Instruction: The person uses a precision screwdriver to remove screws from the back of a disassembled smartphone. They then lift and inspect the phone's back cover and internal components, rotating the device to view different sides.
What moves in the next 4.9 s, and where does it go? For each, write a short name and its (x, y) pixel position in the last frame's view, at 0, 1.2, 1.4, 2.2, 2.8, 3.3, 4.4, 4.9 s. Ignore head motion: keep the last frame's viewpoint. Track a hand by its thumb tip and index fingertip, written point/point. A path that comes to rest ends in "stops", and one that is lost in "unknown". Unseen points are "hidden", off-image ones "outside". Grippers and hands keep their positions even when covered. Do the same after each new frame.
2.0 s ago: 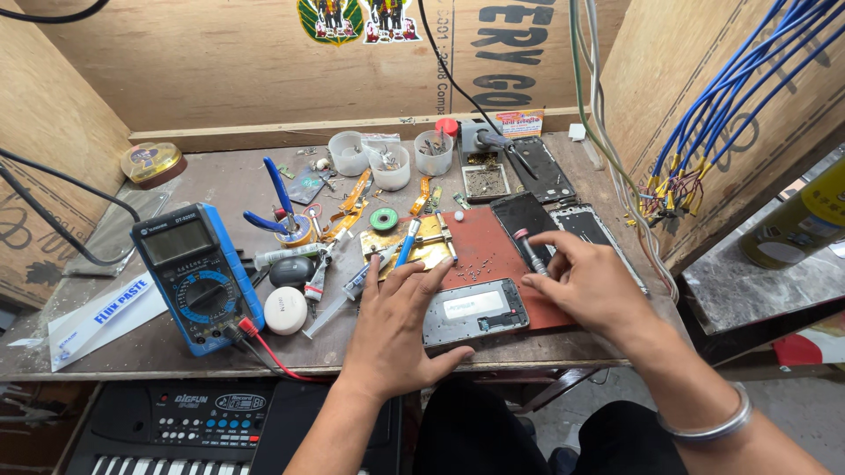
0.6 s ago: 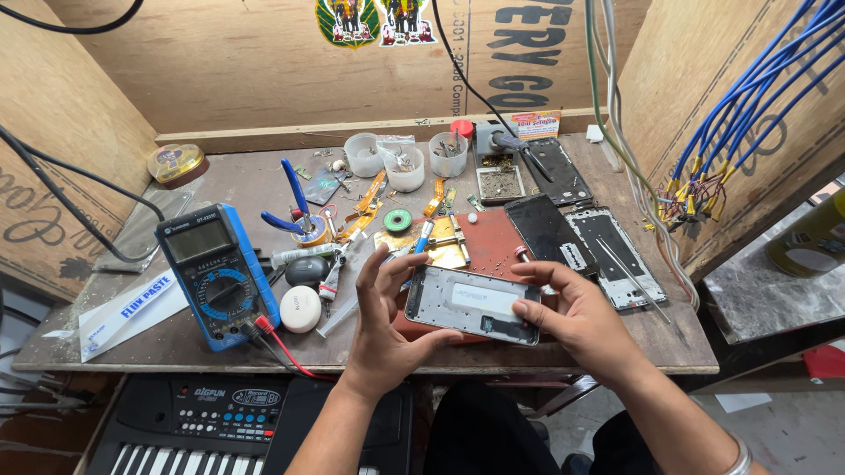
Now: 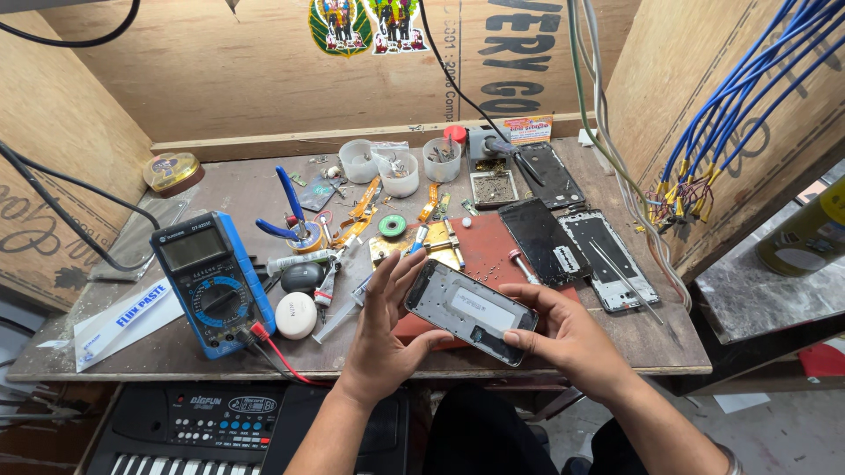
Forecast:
smartphone with exposed grey back: (470, 311) (472, 298) (470, 293) (603, 328) (712, 342) (764, 326) (796, 264) (793, 267)
left hand: (452, 338)/(398, 252) (443, 314)/(421, 252) (438, 297)/(421, 246) (567, 279)/(577, 253) (732, 208)/(690, 201) (751, 138)/(734, 135) (798, 257)/(790, 243) (790, 252)/(780, 240)
right hand: (508, 337)/(498, 290) (508, 330)/(508, 284) (517, 310)/(521, 286) (627, 351)/(581, 312) (729, 370)/(685, 326) (777, 352)/(740, 323) (807, 291)/(772, 280) (805, 292)/(765, 282)

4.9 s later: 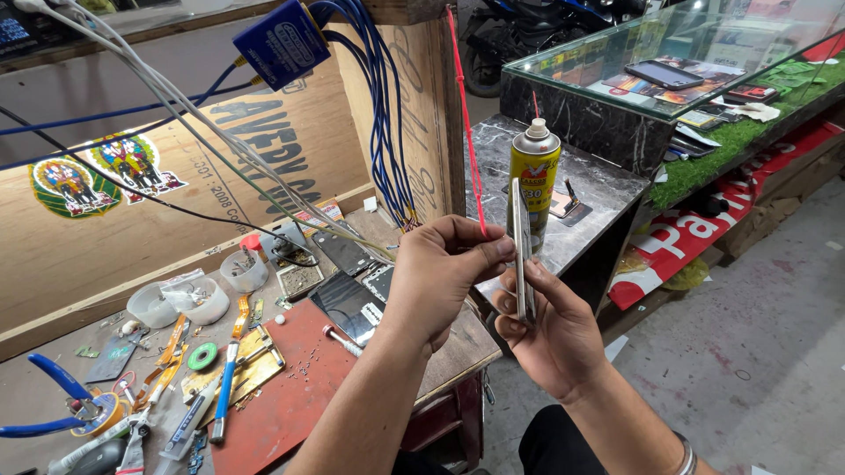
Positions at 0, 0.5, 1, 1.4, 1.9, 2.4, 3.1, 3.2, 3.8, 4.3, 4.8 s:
smartphone with exposed grey back: (522, 251) (536, 247) (528, 239) (529, 238) (531, 238) (535, 242) (508, 257) (493, 271) (382, 299) (382, 309) (373, 312)
small silver SIM tray: hidden hidden hidden hidden hidden hidden hidden hidden (358, 323) (314, 351) hidden
left hand: (505, 243)/(501, 237) (502, 246)/(497, 247) (498, 253)/(491, 250) (502, 262)/(494, 259) (504, 265)/(494, 263) (500, 276)/(490, 280) (465, 261)/(421, 217) (455, 278)/(415, 236) (347, 315)/(344, 307) (304, 346)/(289, 345) (343, 355)/(326, 347)
right hand: (534, 266)/(515, 268) (529, 267)/(529, 239) (534, 252)/(519, 244) (537, 253)/(525, 255) (537, 251)/(524, 240) (533, 258)/(532, 240) (504, 278)/(505, 252) (486, 289)/(489, 262) (378, 320)/(388, 287) (378, 331)/(388, 297) (368, 332)/(379, 303)

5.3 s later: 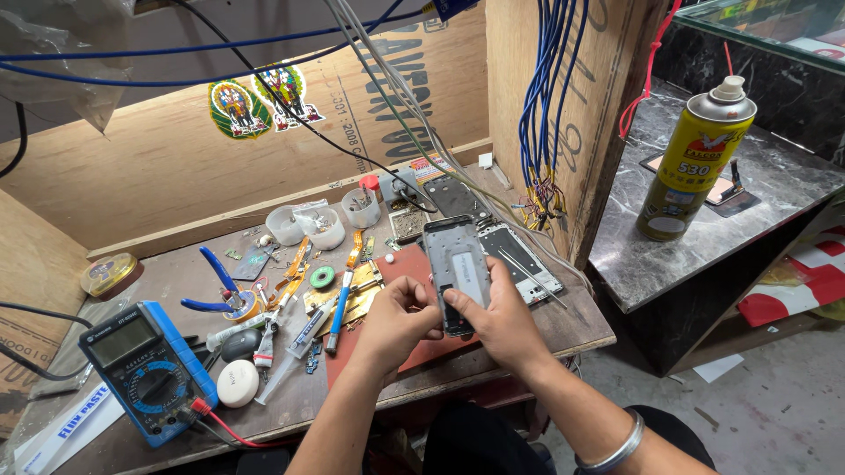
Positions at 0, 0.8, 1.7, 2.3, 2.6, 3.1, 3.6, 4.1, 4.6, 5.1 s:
smartphone with exposed grey back: (458, 273) (458, 273) (464, 294) (440, 311) (431, 316) (440, 315) (453, 318) (479, 347) (481, 333) (472, 353)
left hand: (441, 309)/(427, 302) (393, 294)/(375, 290) (455, 350)/(449, 320) (424, 337)/(448, 357) (414, 337)/(462, 346) (413, 338)/(466, 335) (412, 363)/(449, 365) (407, 374)/(465, 373) (417, 372)/(469, 357) (397, 375)/(454, 375)
right hand: (449, 293)/(464, 263) (453, 285)/(461, 260) (469, 300)/(461, 291) (487, 314)/(459, 343) (480, 326)/(448, 353) (487, 326)/(466, 369) (473, 354)/(459, 366) (486, 343)/(466, 370) (486, 335)/(471, 367) (497, 335)/(478, 360)

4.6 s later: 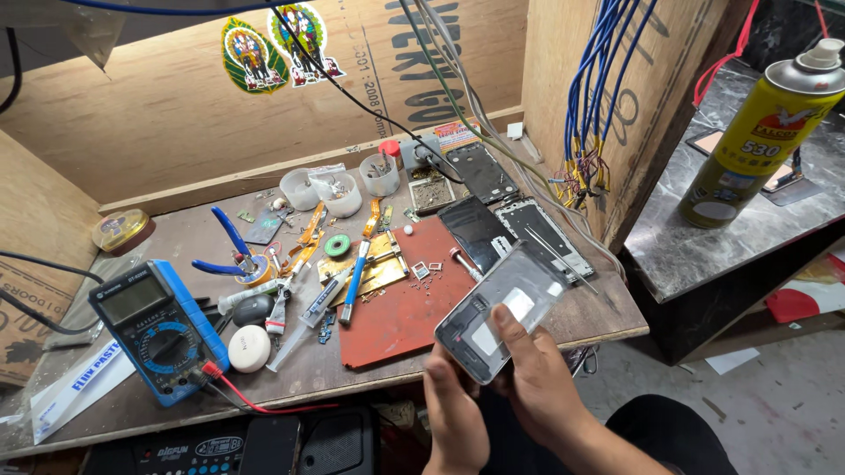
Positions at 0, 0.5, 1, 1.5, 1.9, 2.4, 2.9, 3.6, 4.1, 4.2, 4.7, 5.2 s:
smartphone with exposed grey back: (499, 313) (489, 332) (481, 343) (466, 344) (494, 378) (492, 392) (488, 388) (487, 398) (491, 372) (481, 372) (466, 375) (466, 373)
left hand: (431, 348)/(484, 336) (410, 350)/(468, 353) (395, 355)/(442, 335) (381, 322)/(430, 312) (416, 323)/(461, 360) (417, 339)/(472, 366) (408, 339)/(471, 348) (433, 364)/(474, 381) (429, 353)/(440, 329) (462, 357)/(431, 314) (465, 346)/(432, 331) (461, 340)/(430, 335)
right hand: (504, 315)/(486, 347) (516, 316)/(493, 340) (514, 329)/(482, 347) (532, 339)/(495, 316) (493, 372)/(474, 359) (494, 371)/(469, 375) (489, 364)/(466, 368) (504, 367)/(470, 388) (501, 365)/(479, 345) (487, 374)/(480, 364) (489, 395)/(486, 376) (493, 392)/(489, 390)

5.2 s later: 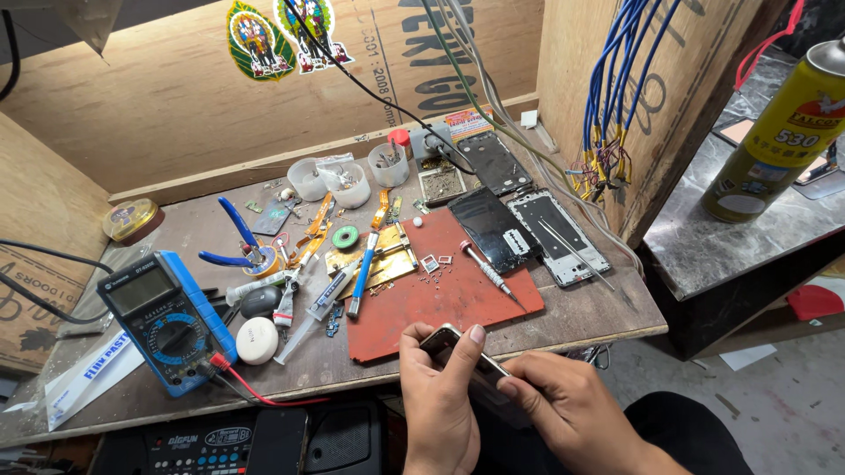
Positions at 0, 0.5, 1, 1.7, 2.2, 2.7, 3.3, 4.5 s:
smartphone with exposed grey back: (475, 368) (499, 357) (525, 376) (518, 391) (521, 408) (526, 416) (520, 417) (533, 453)
left hand: (470, 334)/(439, 329) (451, 345)/(444, 340) (503, 381)/(509, 391) (477, 383)/(510, 381) (474, 365)/(515, 388) (474, 368)/(515, 402) (469, 368)/(504, 382) (474, 405)/(497, 409)
right hand: (503, 387)/(499, 385) (546, 347)/(548, 318) (539, 334)/(521, 329) (554, 364)/(511, 383) (542, 363)/(507, 382) (538, 359)/(514, 397) (537, 356)/(502, 384) (561, 367)/(547, 423)

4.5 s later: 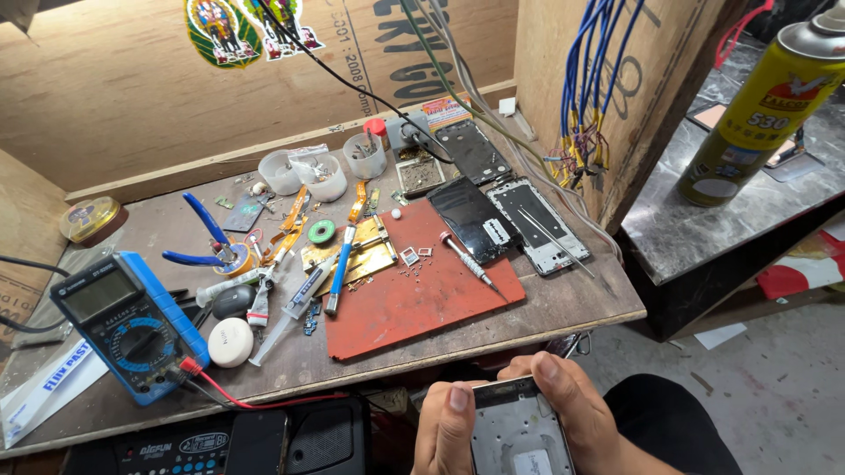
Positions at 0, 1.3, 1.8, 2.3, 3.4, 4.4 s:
smartphone with exposed grey back: (518, 442) (474, 361) (451, 366) (450, 362) (453, 367) (461, 335)
left hand: (459, 397)/(482, 399) (474, 378)/(436, 332) (484, 374)/(438, 350) (480, 374)/(444, 342) (490, 374)/(445, 342) (453, 403)/(429, 318)
right hand: (544, 356)/(531, 411) (500, 383)/(517, 406) (492, 405)/(508, 407) (506, 412)/(490, 412) (518, 405)/(492, 404) (525, 352)/(491, 373)

